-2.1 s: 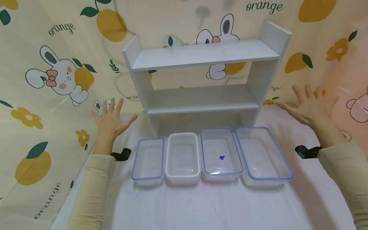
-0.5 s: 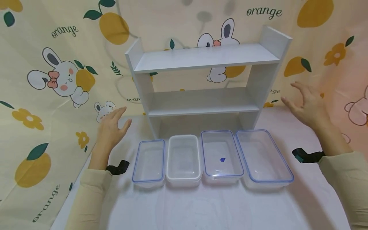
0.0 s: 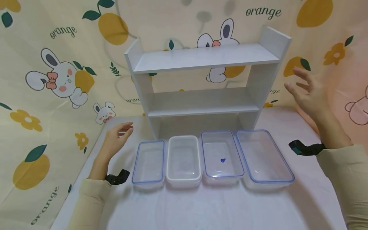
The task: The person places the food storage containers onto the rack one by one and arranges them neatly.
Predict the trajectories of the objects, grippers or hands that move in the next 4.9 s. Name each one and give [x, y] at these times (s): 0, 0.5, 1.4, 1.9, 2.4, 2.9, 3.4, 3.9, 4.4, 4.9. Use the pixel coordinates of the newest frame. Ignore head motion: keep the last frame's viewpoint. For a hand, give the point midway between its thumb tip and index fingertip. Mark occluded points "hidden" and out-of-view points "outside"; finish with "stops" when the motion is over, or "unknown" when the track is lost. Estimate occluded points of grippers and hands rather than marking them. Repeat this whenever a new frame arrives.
small clear container with blue-rimmed lid: [149, 165] [149, 165] [149, 165] [149, 165] [149, 165] [150, 164] [148, 163] [146, 155] [148, 152] [151, 148]
left hand: [136, 127] [139, 138] [140, 151] [142, 157] [143, 163] [143, 162] [140, 160] [138, 154] [140, 149] [142, 145]
right hand: [292, 77] [293, 58] [286, 40] [284, 42] [283, 43] [282, 42] [283, 42] [283, 42] [285, 42] [285, 40]

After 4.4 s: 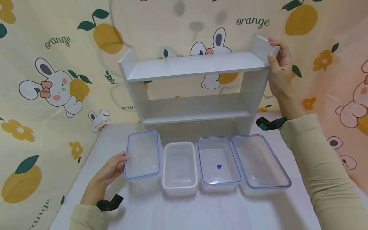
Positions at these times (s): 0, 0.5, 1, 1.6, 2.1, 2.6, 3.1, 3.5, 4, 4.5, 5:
small clear container with blue-rimmed lid: [143, 158] [146, 155] [152, 148] [163, 142] [163, 133] [163, 126] [163, 115] [164, 106] [163, 94] [163, 81] [166, 72]
left hand: [135, 156] [137, 152] [142, 145] [151, 139] [150, 131] [149, 123] [147, 113] [146, 104] [144, 88] [143, 73] [145, 62]

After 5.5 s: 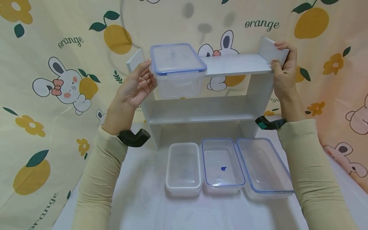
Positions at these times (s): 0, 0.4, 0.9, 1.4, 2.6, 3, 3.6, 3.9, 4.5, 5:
small clear container with blue-rimmed lid: [178, 70] [179, 68] [177, 64] [177, 61] [177, 59] [177, 59] [177, 58] [177, 57] [174, 57] [159, 58]
left hand: [157, 61] [158, 59] [158, 58] [159, 55] [153, 61] [158, 65] [187, 65] [193, 59] [184, 58] [166, 60]

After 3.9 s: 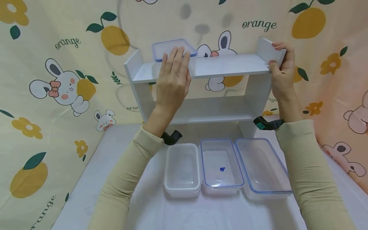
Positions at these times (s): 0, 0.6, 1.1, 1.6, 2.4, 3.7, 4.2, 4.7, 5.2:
small clear container with blue-rimmed lid: [174, 58] [171, 58] [156, 59] [152, 59] stops
left hand: [190, 60] [182, 59] [163, 61] [158, 65] [168, 89] [180, 130] [180, 140] [177, 146] [170, 150]

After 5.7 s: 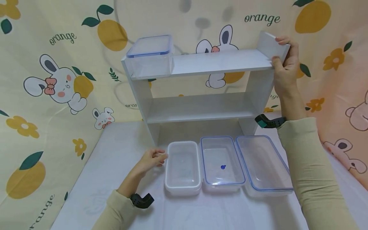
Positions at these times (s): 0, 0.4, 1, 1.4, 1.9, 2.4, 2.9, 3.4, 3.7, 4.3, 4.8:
clear container with white-rimmed lid: [183, 167] [183, 167] [182, 167] [183, 168] [183, 168] [182, 168] [178, 164] [177, 160] [177, 157] [179, 154] [181, 152]
left hand: [170, 154] [171, 160] [174, 166] [174, 170] [173, 172] [173, 170] [169, 166] [167, 162] [167, 160] [168, 158] [169, 155]

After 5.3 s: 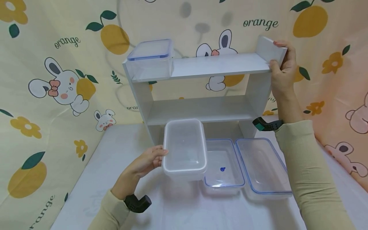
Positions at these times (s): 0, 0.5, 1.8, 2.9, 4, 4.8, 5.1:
clear container with white-rimmed lid: [185, 149] [189, 146] [195, 133] [206, 123] [212, 112] [217, 102] [219, 97]
left hand: [173, 153] [176, 149] [180, 136] [190, 124] [191, 111] [192, 100] [192, 95]

